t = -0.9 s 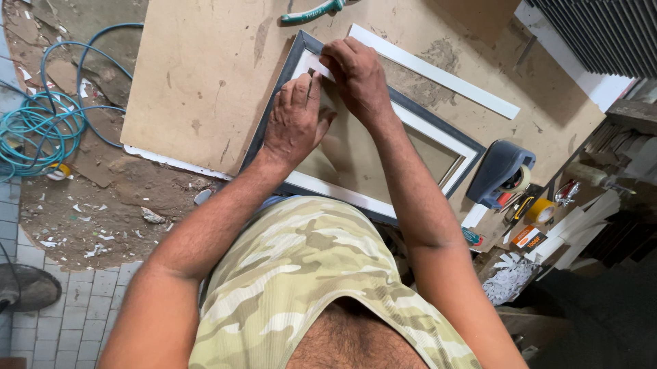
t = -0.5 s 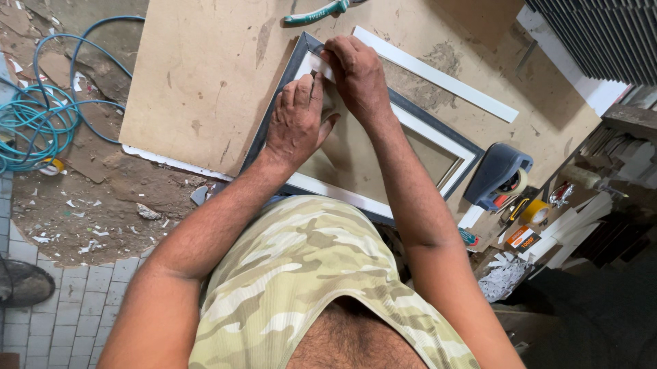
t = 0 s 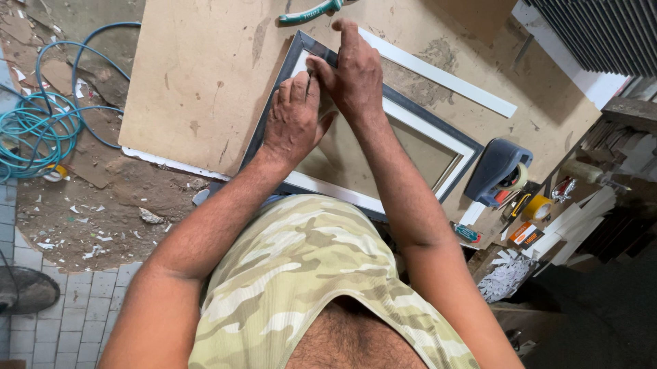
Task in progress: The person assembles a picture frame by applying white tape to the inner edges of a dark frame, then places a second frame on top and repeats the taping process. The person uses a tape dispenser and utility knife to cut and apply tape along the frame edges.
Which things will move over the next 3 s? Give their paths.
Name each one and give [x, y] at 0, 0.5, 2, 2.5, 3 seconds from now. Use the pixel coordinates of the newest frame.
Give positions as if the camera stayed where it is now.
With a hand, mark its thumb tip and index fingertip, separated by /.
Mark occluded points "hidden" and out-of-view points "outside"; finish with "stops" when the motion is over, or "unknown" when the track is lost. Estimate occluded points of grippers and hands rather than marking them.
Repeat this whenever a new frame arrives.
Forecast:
dark picture frame with white inner border: [357, 138] [359, 139] [361, 152] [364, 138] [364, 138]
left hand: [332, 114]/[314, 73] [322, 108]/[314, 73] outside unknown
right hand: [308, 61]/[336, 35] [313, 105]/[317, 62] [428, 211]/[432, 189] [430, 234]/[427, 223] [443, 191]/[444, 180]

